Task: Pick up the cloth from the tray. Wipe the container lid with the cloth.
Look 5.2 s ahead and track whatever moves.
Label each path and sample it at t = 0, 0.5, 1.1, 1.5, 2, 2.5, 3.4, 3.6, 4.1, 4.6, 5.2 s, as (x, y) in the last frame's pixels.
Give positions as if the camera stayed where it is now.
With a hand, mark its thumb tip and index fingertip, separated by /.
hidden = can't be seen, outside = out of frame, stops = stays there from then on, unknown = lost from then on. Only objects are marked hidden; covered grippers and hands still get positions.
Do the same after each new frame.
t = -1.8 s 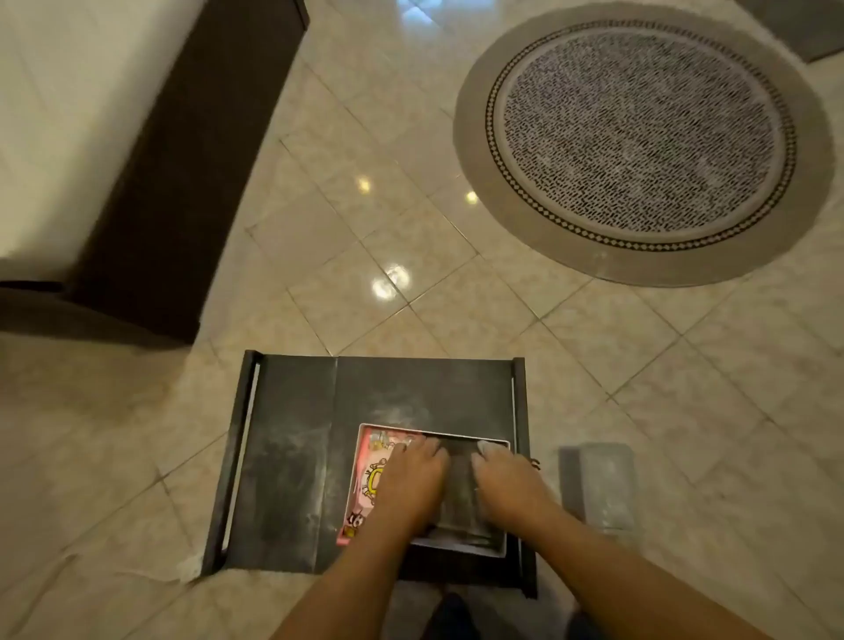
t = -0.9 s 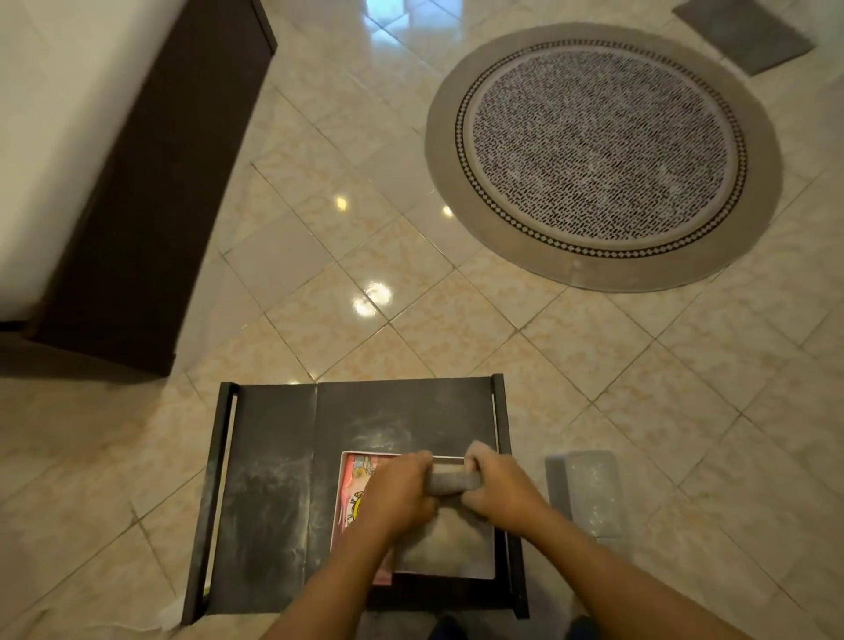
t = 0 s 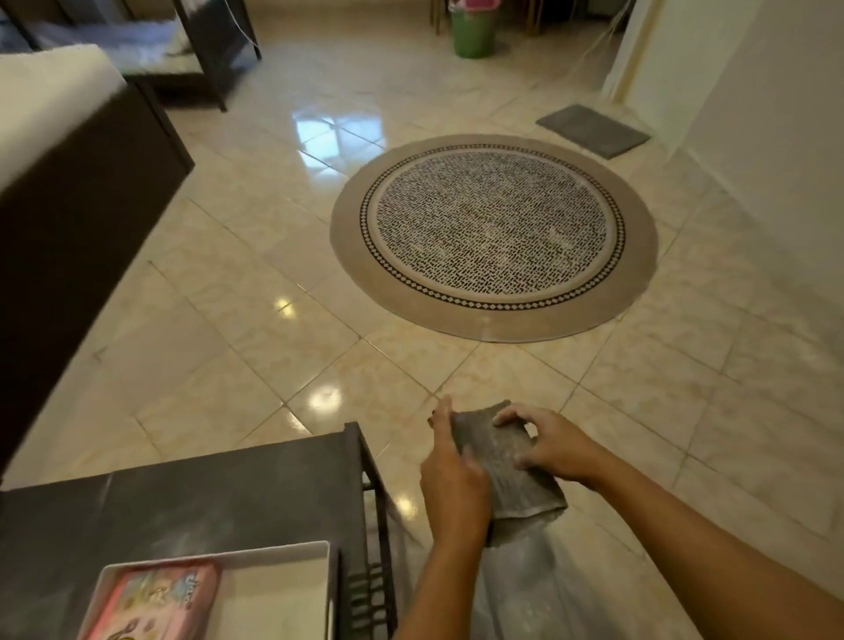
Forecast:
folded grey cloth: (504, 471) (502, 534) outside (524, 628) (509, 612) (503, 601) (497, 591) (505, 608) (493, 602) (501, 607) outside
small grey lidded container: (527, 587) (527, 587) (527, 587) (527, 587) (527, 587) (508, 602) (505, 602) stops
left hand: (466, 446)/(451, 396) (508, 530)/(496, 525) outside (519, 628)/(500, 581) (512, 608)/(494, 568) (531, 595)/(516, 545) (528, 582)/(519, 539) (536, 597)/(528, 554) (517, 583)/(499, 539) (536, 599)/(528, 554) (524, 627)/(505, 579)
right hand: (520, 463)/(494, 426) (519, 539)/(490, 482) outside/(520, 613) (559, 595)/(550, 546) (534, 595)/(523, 534) (548, 598)/(528, 534) (547, 597)/(524, 537) (548, 599)/(524, 537) (544, 597)/(526, 537) (547, 597)/(523, 537) (540, 600)/(525, 539)

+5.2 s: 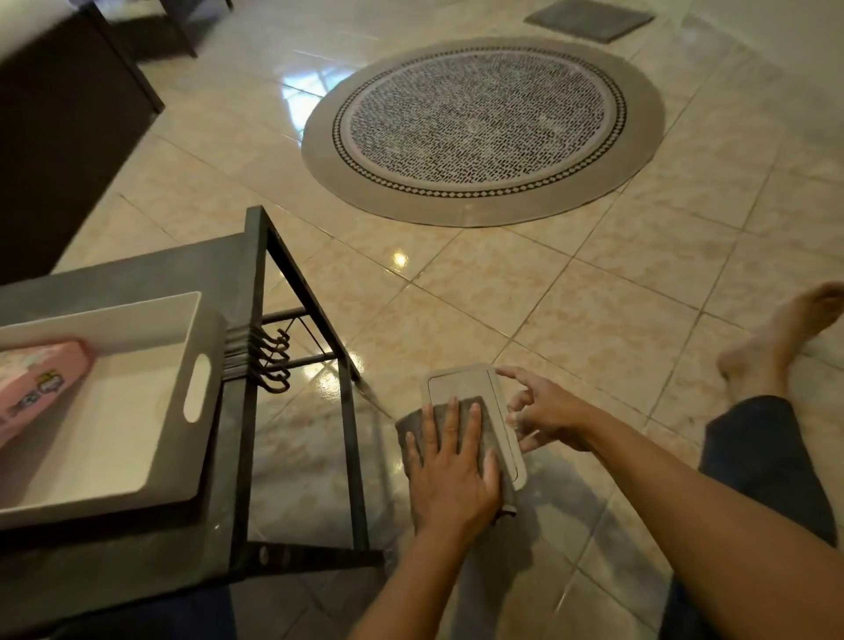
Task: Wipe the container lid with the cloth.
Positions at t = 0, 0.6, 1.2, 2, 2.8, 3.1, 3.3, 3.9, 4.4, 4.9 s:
folded grey cloth: (454, 465) (458, 453) (467, 445) (464, 433) (449, 451) (458, 453) (455, 448) (450, 442) (480, 440) (480, 450)
left hand: (490, 446)/(466, 398) (504, 439)/(482, 392) (502, 431)/(485, 385) (501, 414)/(486, 369) (483, 429)/(451, 382) (500, 436)/(477, 385) (502, 439)/(496, 390) (500, 422)/(485, 378) (521, 419)/(504, 375) (520, 434)/(500, 388)
right hand: (513, 425)/(496, 369) (518, 428)/(494, 370) (519, 428)/(494, 371) (522, 428)/(493, 371) (518, 433)/(499, 365) (514, 452)/(539, 382) (537, 388)/(546, 361) (536, 404)/(514, 368) (539, 423)/(515, 387) (536, 423)/(512, 384)

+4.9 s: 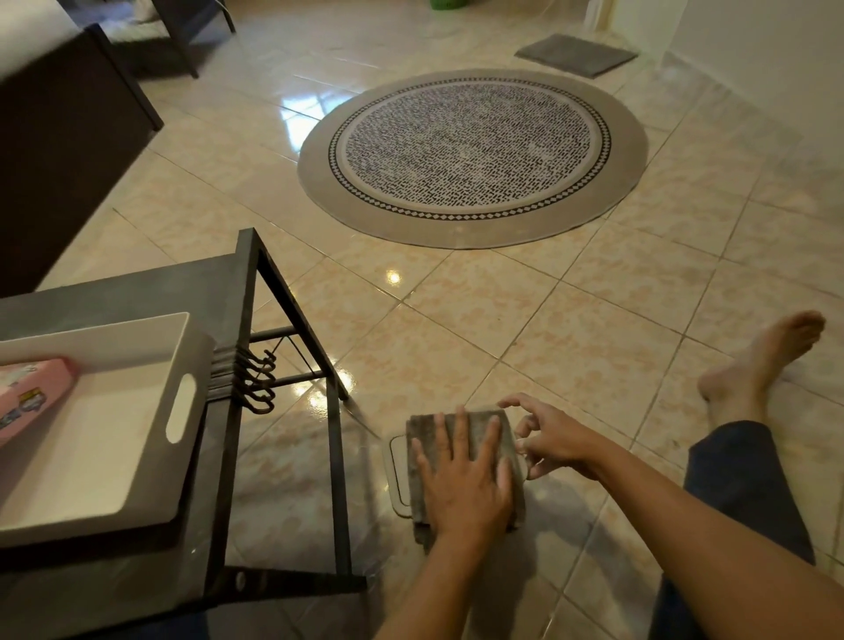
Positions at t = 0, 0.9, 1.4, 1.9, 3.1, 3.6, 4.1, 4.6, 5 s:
folded grey cloth: (464, 472) (469, 464) (433, 468) (466, 469) (457, 460) (445, 450) (446, 458) (455, 452) (449, 446)
small grey lidded container: (455, 468) (454, 465) (452, 452) (453, 465) (447, 459) (455, 448) (468, 447) stops
left hand: (503, 456)/(485, 410) (514, 444)/(501, 400) (469, 438)/(445, 397) (511, 446)/(495, 404) (497, 434)/(482, 392) (479, 417)/(456, 380) (490, 452)/(471, 403) (496, 426)/(475, 387) (488, 443)/(488, 405)
right hand: (519, 445)/(497, 406) (527, 450)/(497, 407) (521, 452)/(495, 407) (521, 452)/(493, 408) (518, 453)/(492, 407) (522, 456)/(522, 407) (496, 400)/(471, 396) (513, 450)/(498, 412) (500, 432)/(480, 397)

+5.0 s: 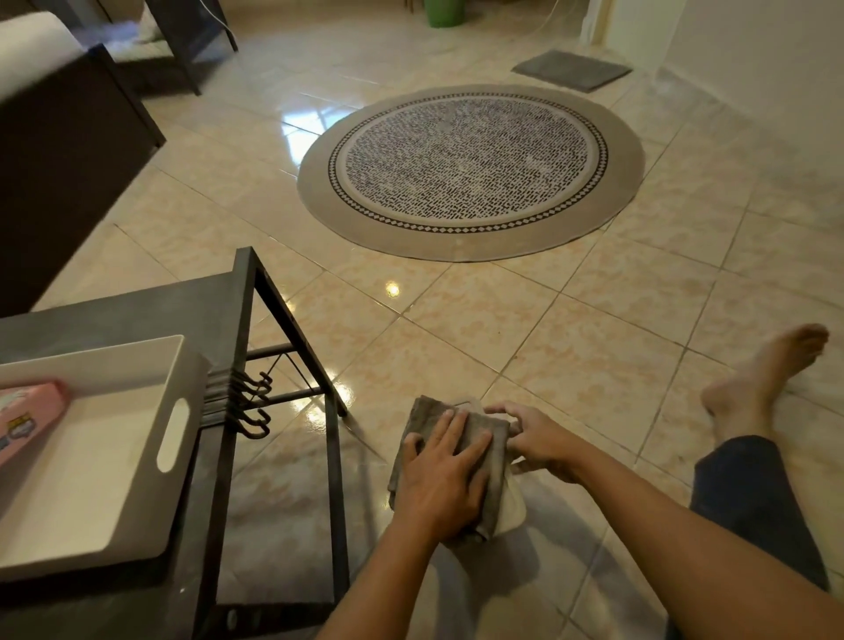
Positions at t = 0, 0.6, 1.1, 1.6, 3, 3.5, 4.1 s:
folded grey cloth: (450, 466) (460, 459) (465, 518) (458, 464) (443, 481) (465, 515) (453, 468)
left hand: (490, 463)/(489, 423) (497, 446)/(483, 399) (506, 513)/(485, 458) (488, 440)/(472, 396) (480, 461)/(449, 411) (517, 502)/(493, 459) (442, 461)/(428, 471)
right hand: (502, 451)/(481, 415) (514, 459)/(491, 410) (512, 460)/(490, 410) (512, 461)/(489, 403) (507, 461)/(491, 406) (515, 463)/(490, 407) (514, 460)/(499, 406)

